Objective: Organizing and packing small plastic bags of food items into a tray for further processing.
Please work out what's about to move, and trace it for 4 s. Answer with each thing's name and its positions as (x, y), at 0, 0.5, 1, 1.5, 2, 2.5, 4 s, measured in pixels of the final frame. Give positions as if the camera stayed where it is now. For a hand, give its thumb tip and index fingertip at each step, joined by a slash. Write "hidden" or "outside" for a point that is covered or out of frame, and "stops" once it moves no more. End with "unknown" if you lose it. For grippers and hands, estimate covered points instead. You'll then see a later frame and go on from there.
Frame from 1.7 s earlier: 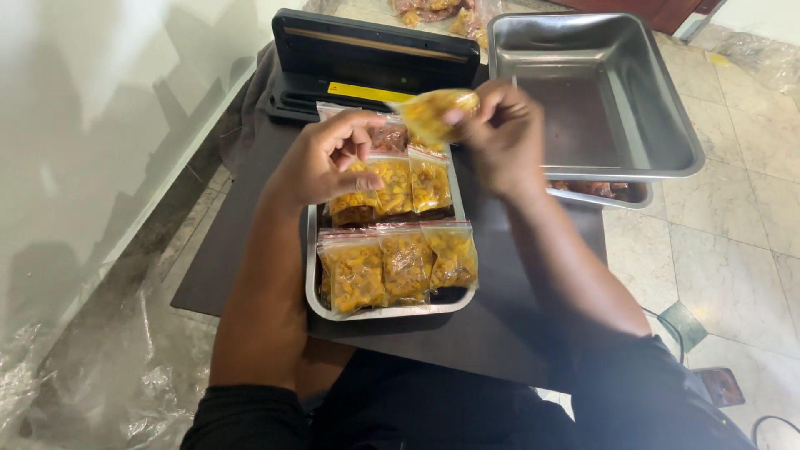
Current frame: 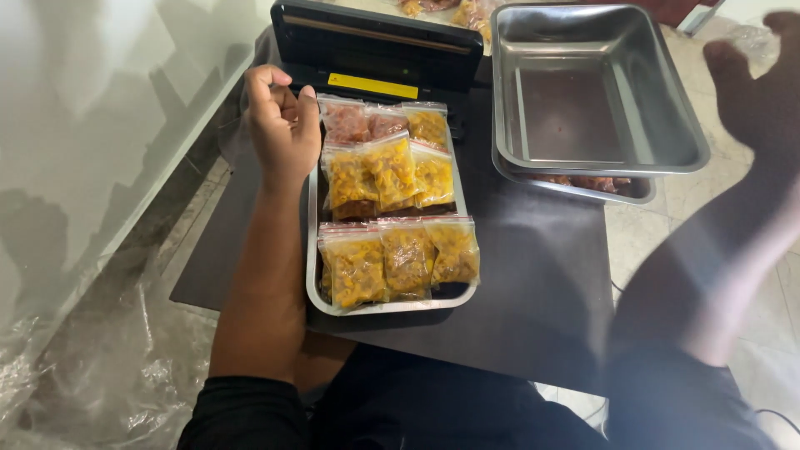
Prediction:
empty steel tray: (595, 89) (595, 86) (612, 177) (625, 242) (634, 291) (631, 296) (643, 243)
left hand: (303, 90)/(289, 91) (295, 91)/(284, 91) (287, 91)/(276, 94) (286, 93)/(275, 92) (284, 91)/(272, 87) (297, 104)/(273, 97) (298, 121)/(302, 99)
right hand: (707, 49)/(760, 28) (675, 125)/(690, 137) unknown

